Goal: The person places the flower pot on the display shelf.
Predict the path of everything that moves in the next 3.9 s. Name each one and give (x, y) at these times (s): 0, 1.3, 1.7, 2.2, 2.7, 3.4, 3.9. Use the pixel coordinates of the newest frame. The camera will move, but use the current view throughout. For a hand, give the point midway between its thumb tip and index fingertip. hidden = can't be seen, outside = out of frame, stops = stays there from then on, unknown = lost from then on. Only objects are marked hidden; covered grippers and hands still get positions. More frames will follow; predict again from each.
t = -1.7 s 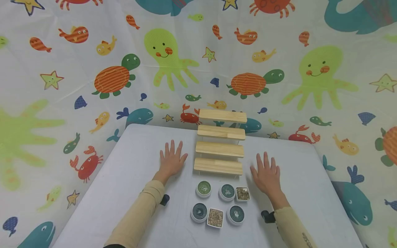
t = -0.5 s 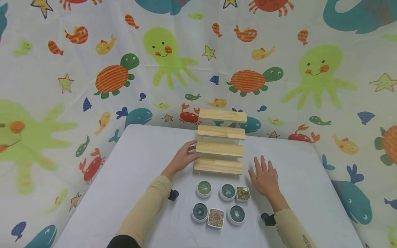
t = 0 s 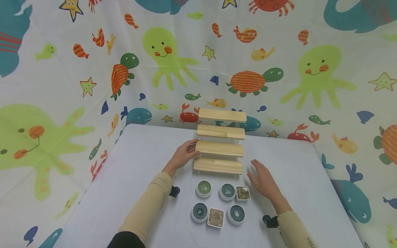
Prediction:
small square white flower pot: (243, 194) (235, 182) (235, 183) (236, 177) (236, 164) (231, 144) (229, 137)
left hand: (196, 146) (195, 137) stops
right hand: (247, 168) (233, 183) (232, 183) (232, 178) (233, 164) (229, 144) (227, 137)

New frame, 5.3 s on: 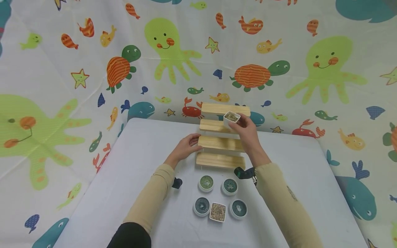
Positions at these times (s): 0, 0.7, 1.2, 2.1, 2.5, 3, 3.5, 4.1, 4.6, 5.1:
small square white flower pot: (232, 118) (228, 111) (225, 107) (222, 106) (219, 105) stops
right hand: (230, 117) (227, 111) (223, 106) (220, 105) (218, 104) (216, 104) (216, 105) (221, 108) (225, 115) (228, 127)

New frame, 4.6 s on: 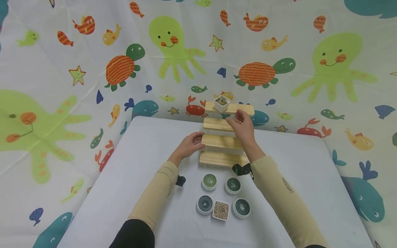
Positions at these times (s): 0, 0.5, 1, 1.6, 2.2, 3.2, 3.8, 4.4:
right hand: (229, 114) (232, 125) (237, 139) (240, 152) (238, 166) (235, 177) (234, 182) (232, 185)

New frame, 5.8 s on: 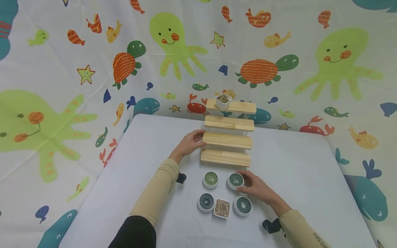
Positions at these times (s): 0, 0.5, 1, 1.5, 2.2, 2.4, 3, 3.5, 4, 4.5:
round white pot with dark green succulent: (236, 180) (236, 177) (240, 168) (245, 156) (248, 139) (250, 133) (251, 119) (254, 122) (253, 117) (253, 112)
right hand: (233, 182) (233, 178) (237, 169) (243, 156) (247, 139) (248, 133) (250, 120) (254, 122) (253, 117) (252, 111)

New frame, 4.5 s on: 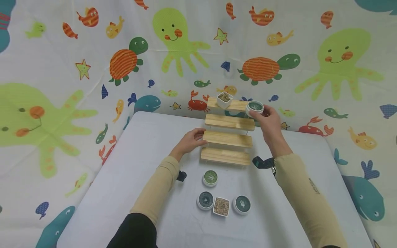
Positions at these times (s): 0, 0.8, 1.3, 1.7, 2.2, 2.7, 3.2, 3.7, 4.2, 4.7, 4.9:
right hand: (254, 108) (249, 104) (248, 105) (247, 107) (246, 107) (255, 108) (260, 120) (257, 139) (255, 160) (252, 167) (250, 170)

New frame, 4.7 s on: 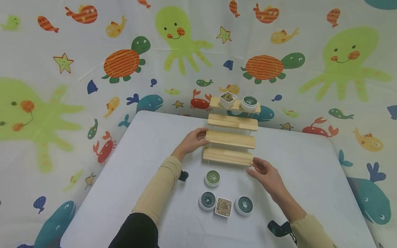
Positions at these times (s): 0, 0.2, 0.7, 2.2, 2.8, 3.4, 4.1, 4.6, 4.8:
round white pot with dark green succulent: (244, 205) (244, 205) (244, 205) (244, 203) (244, 200) (244, 191) (237, 180) (235, 167) (234, 163)
right hand: (248, 164) (245, 166) (245, 177) (239, 204) (240, 202) (239, 191) (232, 180) (230, 169) (230, 163)

